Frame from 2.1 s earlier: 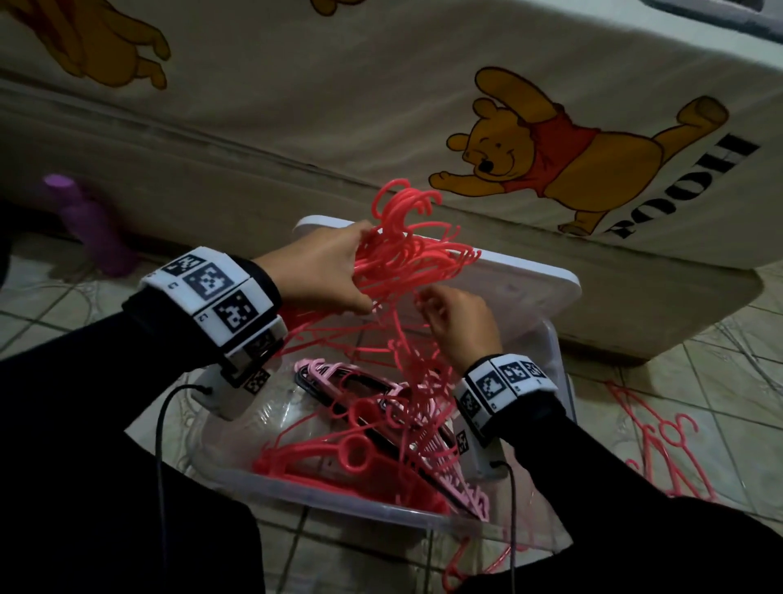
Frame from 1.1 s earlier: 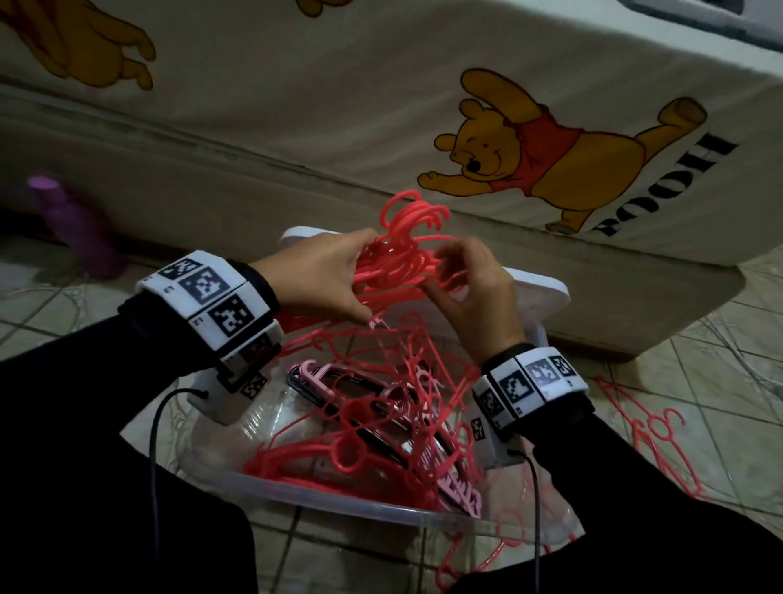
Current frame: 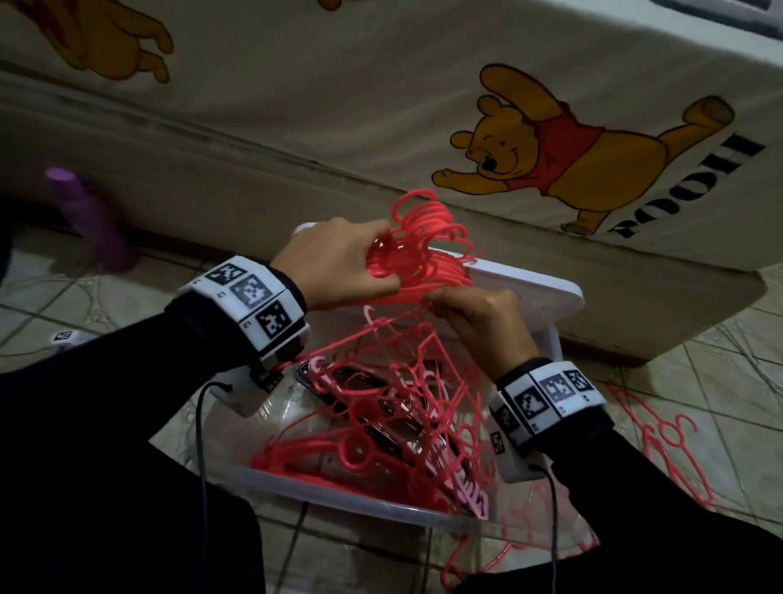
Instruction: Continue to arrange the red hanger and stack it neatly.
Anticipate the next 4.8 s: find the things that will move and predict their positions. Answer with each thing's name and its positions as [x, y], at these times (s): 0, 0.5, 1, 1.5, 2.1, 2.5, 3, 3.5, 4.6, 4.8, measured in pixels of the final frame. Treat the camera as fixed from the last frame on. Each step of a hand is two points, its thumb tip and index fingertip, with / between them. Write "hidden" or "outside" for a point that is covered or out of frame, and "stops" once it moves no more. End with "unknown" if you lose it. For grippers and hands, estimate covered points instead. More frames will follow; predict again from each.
stack of red hangers: [401, 261] [397, 254] [400, 249] [400, 252] [406, 252] [389, 243] [388, 240] [389, 238] [401, 256] [406, 256]
red plastic hanger: [373, 349] [376, 343] [357, 368] [358, 368] [439, 339] [373, 328] [414, 316] [410, 330] [422, 289] [420, 282]
left hand: [403, 277]/[396, 244] [407, 266]/[395, 240] [411, 256]/[395, 241] [412, 259]/[397, 241] [415, 261]/[397, 239] [391, 256]/[379, 225] [385, 254]/[374, 227] [391, 252]/[376, 225] [418, 298]/[400, 246] [410, 270]/[402, 242]
right hand: [436, 305]/[428, 296] [436, 313]/[422, 298] [358, 348]/[353, 324] [361, 342]/[340, 332] [352, 370]/[341, 360] [383, 329]/[380, 324] [450, 307]/[442, 293] [442, 313]/[427, 309] [452, 264]/[451, 251] [451, 262]/[461, 242]

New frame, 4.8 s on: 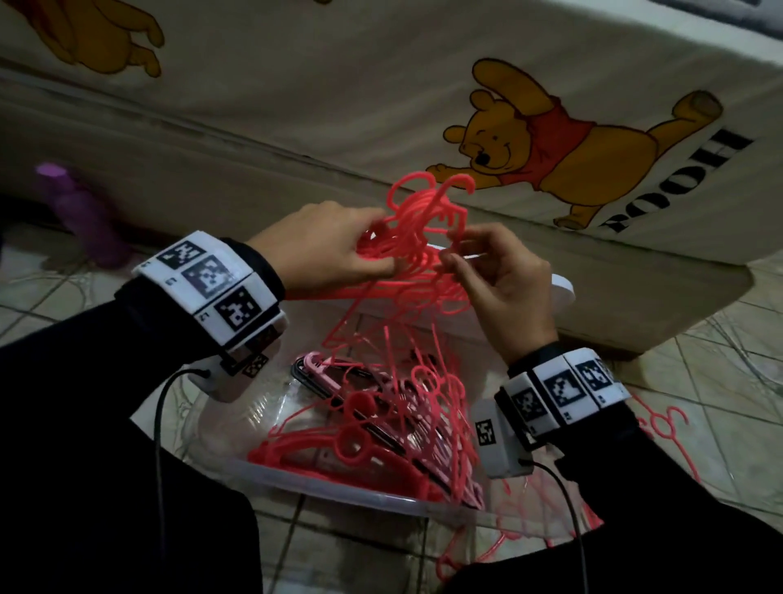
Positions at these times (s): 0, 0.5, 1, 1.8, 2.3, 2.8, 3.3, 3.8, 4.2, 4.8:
stack of red hangers: [399, 250] [398, 214] [401, 207] [378, 187] [425, 236] [414, 226] [432, 245] [411, 235] [407, 235] [406, 209]
red plastic hanger: [414, 276] [408, 232] [407, 231] [532, 222] [441, 271] [492, 260] [441, 271] hidden hidden hidden
red plastic hanger: hidden hidden hidden [435, 368] [435, 368] [435, 368] [435, 368] [435, 368] [420, 361] [469, 300]
left hand: [403, 263]/[396, 236] [403, 217]/[394, 201] [406, 216]/[399, 185] [392, 180]/[372, 171] [450, 247]/[429, 225] [442, 234]/[413, 212] [458, 252]/[437, 237] [417, 263]/[403, 220] [420, 241]/[400, 231] [429, 232]/[402, 196]
right hand: [444, 255]/[453, 235] [366, 353]/[378, 337] [359, 380]/[369, 364] [529, 239]/[539, 221] [431, 275]/[439, 286] [494, 243]/[491, 256] [432, 266]/[433, 272] [464, 364]/[462, 359] [427, 377]/[428, 375] [494, 259]/[490, 253]

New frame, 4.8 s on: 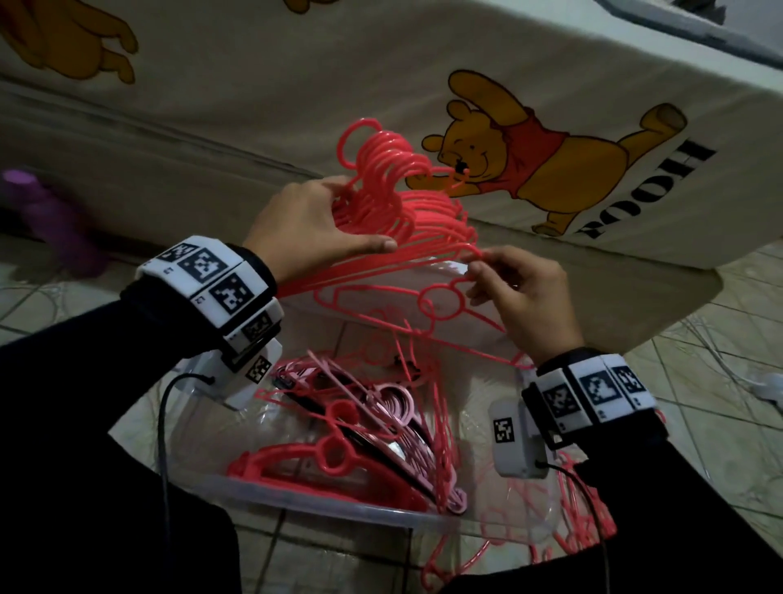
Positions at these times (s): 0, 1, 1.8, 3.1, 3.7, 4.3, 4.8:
stack of red hangers: [382, 218] [372, 195] [400, 239] [398, 255] [398, 224] [385, 207] [391, 213]
red plastic hanger: [434, 312] [435, 313] [425, 266] hidden hidden hidden hidden
red plastic hanger: hidden hidden [433, 347] [427, 346] [453, 354] [446, 367] [448, 402]
left hand: [404, 242]/[379, 205] [386, 208]/[367, 187] [432, 259]/[407, 238] [402, 279]/[395, 231] [404, 265]/[391, 209] [382, 241]/[372, 202] [389, 245]/[384, 209]
right hand: [471, 267]/[467, 261] [460, 252]/[452, 257] [427, 210]/[433, 219] [422, 321]/[415, 315] [448, 327]/[435, 328] [434, 347]/[427, 346] [421, 379]/[412, 382]

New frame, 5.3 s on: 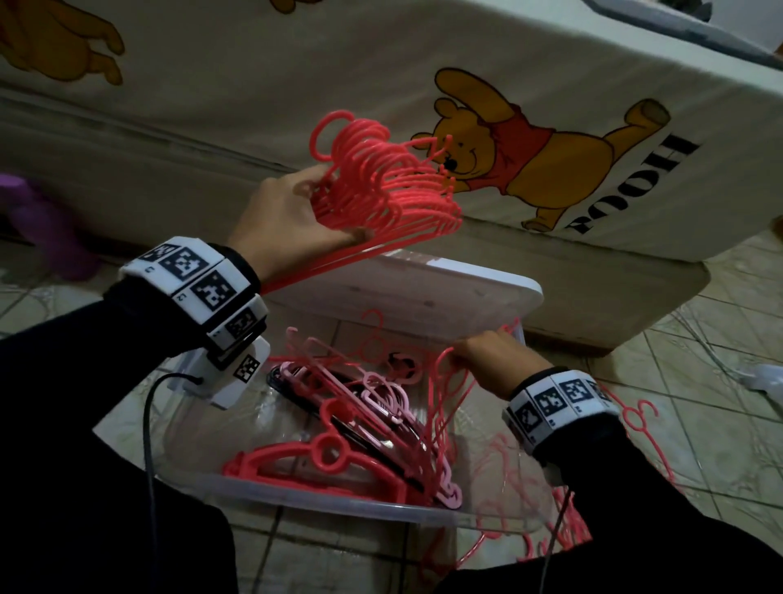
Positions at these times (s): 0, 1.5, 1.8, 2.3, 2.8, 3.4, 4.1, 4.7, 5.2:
stack of red hangers: [373, 198] [394, 274] [396, 296] [400, 276] [399, 255] [402, 262] [414, 294] [385, 258] [386, 268]
red plastic hanger: [450, 386] [482, 283] [480, 277] [464, 323] [472, 286] [423, 287] hidden hidden hidden
left hand: [379, 228]/[369, 190] [374, 330]/[395, 250] [379, 346]/[391, 267] [390, 315]/[389, 255] [415, 253]/[406, 252] [410, 301]/[411, 255] [382, 311]/[398, 270] [337, 257]/[335, 249] [352, 266]/[343, 253]
right hand: [462, 358]/[441, 360] [505, 237]/[491, 234] [500, 239]/[489, 233] [475, 280]/[463, 278] [506, 251]/[499, 250] [434, 270]/[433, 260] [447, 298]/[446, 291] [463, 290]/[487, 294] [444, 390]/[456, 380]

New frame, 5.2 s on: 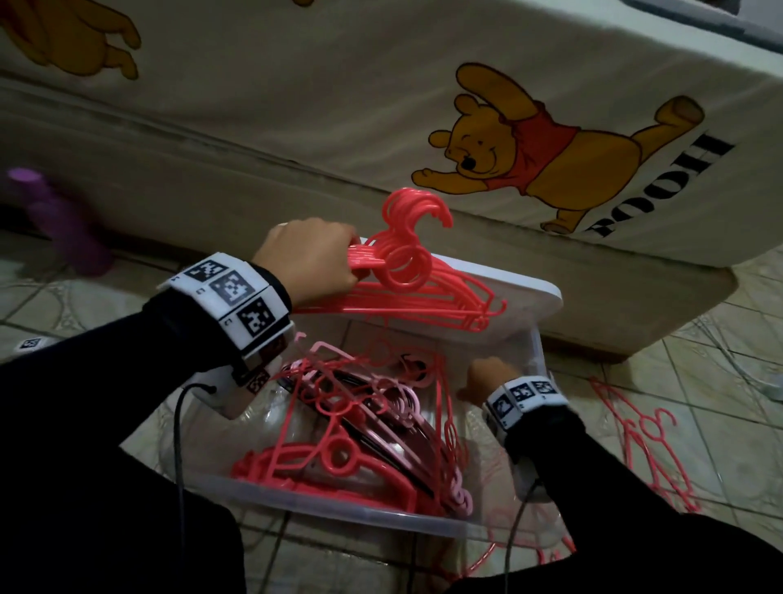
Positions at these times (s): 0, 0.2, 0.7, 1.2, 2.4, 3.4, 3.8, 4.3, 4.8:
stack of red hangers: [401, 269] [405, 274] [420, 253] [417, 246] [409, 215] [404, 206] [409, 218] [395, 212] [406, 215]
red plastic hanger: [448, 423] [442, 421] [457, 406] [421, 401] [428, 384] [476, 364] [473, 385] [468, 319] [455, 273]
left hand: [367, 267]/[357, 253] [371, 269]/[362, 257] [381, 252]/[374, 234] [381, 248]/[374, 227] [371, 228]/[363, 205] [370, 216]/[359, 197] [368, 233]/[363, 208] [386, 243]/[354, 222] [416, 259]/[362, 234]
right hand: [457, 395]/[469, 384] [430, 429]/[440, 418] [452, 379]/[460, 376] [436, 359]/[442, 374] [444, 335]/[448, 343] [478, 313]/[472, 313] [470, 341]/[457, 340] [496, 294]/[488, 296] [504, 268]/[501, 272]

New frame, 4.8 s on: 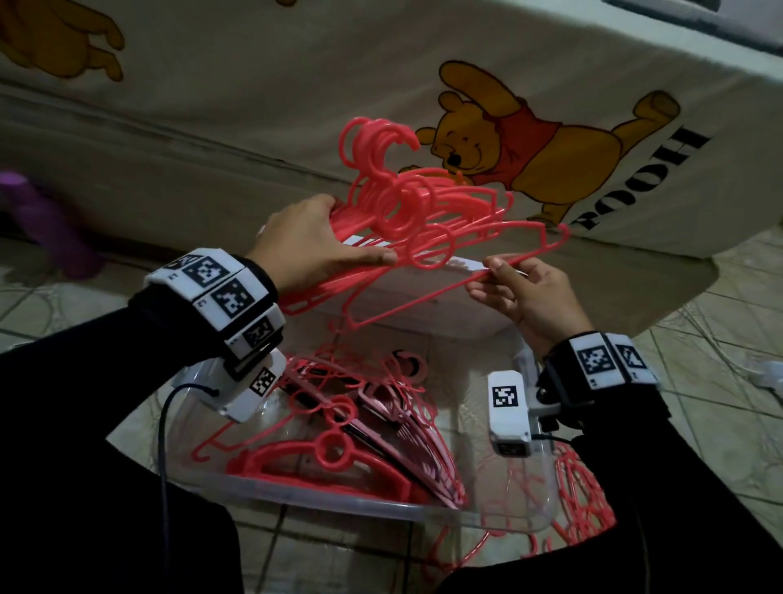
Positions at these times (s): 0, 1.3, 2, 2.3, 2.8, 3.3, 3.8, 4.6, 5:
stack of red hangers: [391, 211] [376, 192] [409, 235] [410, 253] [409, 253] [407, 230] [401, 228] [394, 203] [389, 196]
red plastic hanger: [434, 263] [452, 313] [421, 286] [418, 290] hidden hidden hidden hidden hidden
red plastic hanger: hidden hidden hidden hidden hidden hidden [422, 392] [424, 359] [415, 336]
left hand: [401, 254]/[350, 230] [374, 216]/[335, 184] [405, 269]/[364, 227] [403, 293]/[376, 244] [365, 269]/[365, 236] [359, 252]/[362, 222] [354, 250]/[360, 220] [350, 230]/[347, 192] [350, 224]/[342, 187]
right hand: [490, 261]/[487, 265] [453, 296]/[458, 308] [447, 283]/[446, 281] [436, 263]/[438, 264] [462, 269]/[477, 288] [448, 391]/[444, 386] [434, 408]/[442, 384] [450, 350]/[441, 330] [434, 333]/[460, 237]

